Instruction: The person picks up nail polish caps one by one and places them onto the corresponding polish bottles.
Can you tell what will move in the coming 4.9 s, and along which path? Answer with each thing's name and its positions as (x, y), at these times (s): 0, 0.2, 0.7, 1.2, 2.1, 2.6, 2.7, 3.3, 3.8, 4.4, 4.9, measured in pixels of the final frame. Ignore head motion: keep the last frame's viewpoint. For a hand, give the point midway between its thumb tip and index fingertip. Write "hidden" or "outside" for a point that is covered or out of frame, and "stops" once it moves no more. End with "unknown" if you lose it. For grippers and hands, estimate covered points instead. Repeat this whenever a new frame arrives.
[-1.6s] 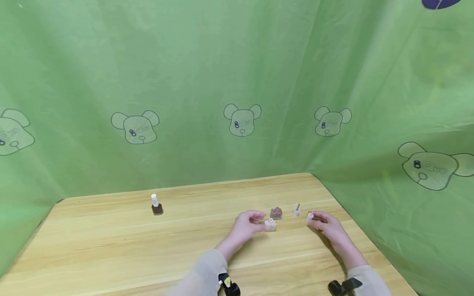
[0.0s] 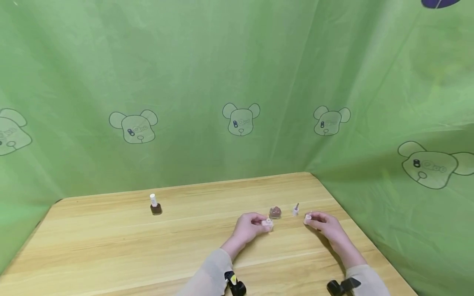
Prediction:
pale pink nail polish bottle: (267, 224) (265, 225) (253, 230) (238, 235) (223, 235) (219, 229) (219, 229) (219, 229) (220, 232) stops
white cap with pale pink brush: (307, 219) (306, 219) (298, 223) (283, 229) (259, 233) (246, 229) (244, 228) (240, 223) stops
left hand: (279, 223) (276, 224) (265, 228) (250, 232) (236, 232) (233, 226) (232, 226) (233, 227) (235, 229) stops
right hand: (316, 217) (315, 217) (307, 221) (293, 227) (269, 231) (257, 226) (255, 225) (251, 223) (249, 225) stops

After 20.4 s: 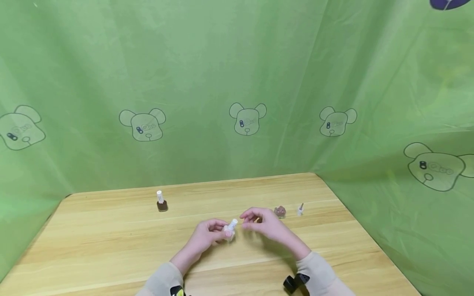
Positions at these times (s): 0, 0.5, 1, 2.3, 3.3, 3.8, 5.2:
pale pink nail polish bottle: (229, 233) (224, 216) (224, 204) stops
white cap with pale pink brush: (233, 224) (226, 208) (226, 196) stops
left hand: (242, 228) (237, 213) (237, 202) (236, 199) (230, 196) (250, 195) (290, 210)
right hand: (253, 220) (266, 205) (298, 192) (323, 191) (312, 206) (310, 208) (310, 210)

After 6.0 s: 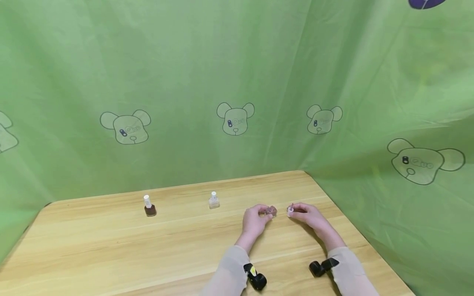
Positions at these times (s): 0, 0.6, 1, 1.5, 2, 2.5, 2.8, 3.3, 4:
mauve nail polish bottle: (271, 211) (269, 212) (262, 208) (254, 211) (247, 216) (246, 220) (246, 220) (247, 222) (249, 225)
white cap with mauve brush: (290, 211) (292, 210) (288, 208) (280, 211) (272, 213) (270, 212) (271, 214) (270, 214) (267, 217)
left hand: (282, 211) (279, 209) (273, 206) (265, 209) (259, 214) (257, 218) (258, 219) (259, 220) (261, 223)
right hand: (299, 209) (300, 208) (298, 207) (289, 210) (281, 212) (279, 212) (279, 212) (277, 214) (274, 218)

